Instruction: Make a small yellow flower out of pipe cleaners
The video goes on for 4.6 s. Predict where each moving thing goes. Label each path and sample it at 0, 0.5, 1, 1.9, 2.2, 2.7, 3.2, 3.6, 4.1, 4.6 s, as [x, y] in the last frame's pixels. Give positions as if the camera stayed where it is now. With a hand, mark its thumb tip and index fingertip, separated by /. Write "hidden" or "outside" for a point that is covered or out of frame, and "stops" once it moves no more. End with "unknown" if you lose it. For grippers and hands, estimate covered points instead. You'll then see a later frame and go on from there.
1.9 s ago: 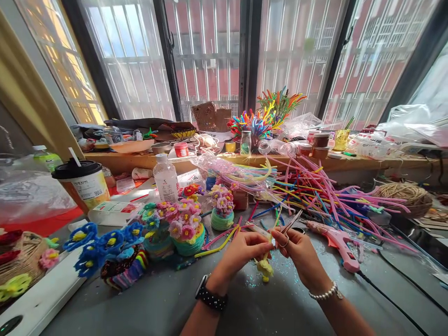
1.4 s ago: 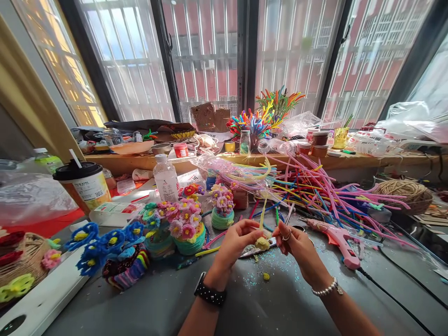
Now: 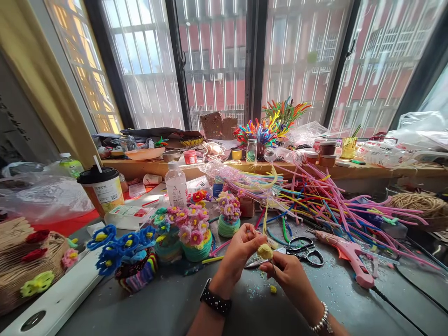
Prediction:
yellow pipe cleaner flower with stem: [265, 250] [265, 252] [266, 257] [261, 254] [263, 249] [262, 253] [262, 255] [262, 256] [261, 258] [260, 261]
small silver scissors: [273, 266] [275, 267] [273, 260] [269, 258] [271, 257] [271, 255] [270, 252] [272, 252] stops
left hand: [265, 237]/[254, 235] [268, 242]/[258, 239] [271, 244]/[261, 239] [266, 236]/[262, 240] [267, 235]/[263, 240] [266, 240]/[263, 243] [267, 242]/[262, 243] [269, 244]/[264, 246] [266, 246]/[261, 247] [266, 249]/[262, 251]
right hand: [259, 263]/[273, 279] [262, 266]/[268, 284] [270, 265]/[267, 288] [260, 265]/[270, 280] [261, 261]/[272, 280] [273, 264]/[270, 287] [267, 263]/[269, 284] [276, 261]/[270, 287] [273, 263]/[271, 288] [277, 258]/[276, 285]

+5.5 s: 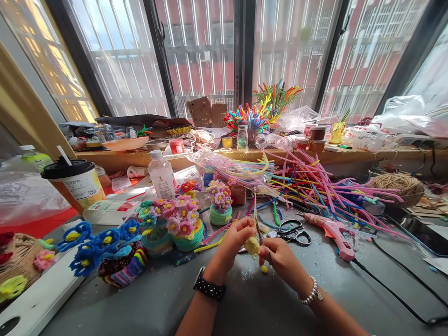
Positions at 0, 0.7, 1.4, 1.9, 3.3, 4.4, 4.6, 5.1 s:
small silver scissors: [260, 238] [260, 242] [262, 240] [258, 236] [262, 234] [264, 230] [264, 232] [261, 235]
right hand: [259, 248]/[264, 266] [254, 249]/[265, 265] [262, 244]/[262, 270] [256, 247]/[265, 268] [262, 242]/[263, 264] [265, 236]/[266, 261] [264, 240]/[263, 264] [259, 246]/[264, 266]

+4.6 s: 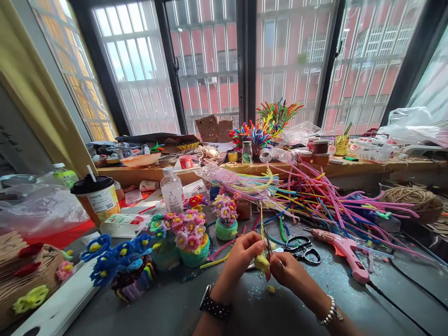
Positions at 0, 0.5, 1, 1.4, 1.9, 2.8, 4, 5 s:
small silver scissors: [269, 247] [266, 250] [266, 250] [264, 248] [270, 245] [270, 242] [295, 235] [267, 248]
right hand: [269, 255]/[269, 282] [263, 261]/[270, 283] [265, 260]/[271, 284] [262, 261]/[269, 283] [264, 252]/[272, 278] [263, 248]/[269, 274] [283, 235]/[279, 243] [264, 258]/[266, 278]

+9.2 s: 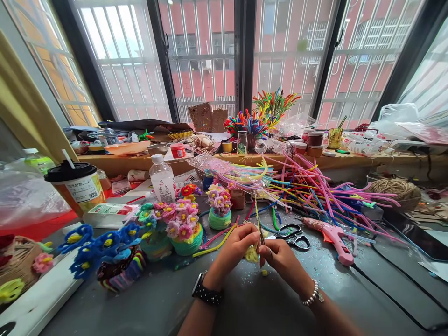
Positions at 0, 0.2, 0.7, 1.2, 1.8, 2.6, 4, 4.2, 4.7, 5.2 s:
left hand: [260, 234]/[255, 245] [258, 231]/[254, 242] [260, 233]/[255, 244] [260, 228]/[258, 235] [262, 230]/[257, 239] [258, 229]/[257, 235] [260, 233]/[247, 226] [260, 232]/[246, 227] [256, 228]/[246, 223] [259, 231]/[252, 229]
right hand: [259, 246]/[262, 268] [255, 245]/[265, 267] [259, 244]/[265, 266] [255, 242]/[263, 264] [261, 244]/[258, 269] [256, 249]/[259, 271] [254, 256]/[259, 263] [251, 251]/[266, 262] [260, 247]/[259, 259] [253, 246]/[267, 257]

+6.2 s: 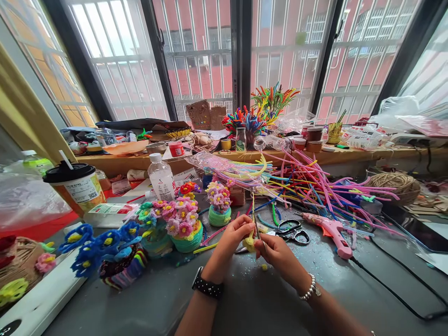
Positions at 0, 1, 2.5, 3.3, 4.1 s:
yellow pipe cleaner flower with stem: [249, 242] [250, 245] [251, 250] [252, 253] [255, 254]
small silver scissors: [257, 231] [256, 229] [259, 230] [262, 231] [266, 227]
left hand: [257, 225]/[253, 231] [256, 229]/[251, 232] [258, 231]/[253, 235] [262, 234]/[256, 237] [264, 235]/[259, 240]
right hand: [255, 241]/[258, 259] [255, 239]/[257, 257] [260, 240]/[260, 258] [264, 235]/[261, 251] [263, 232]/[264, 248]

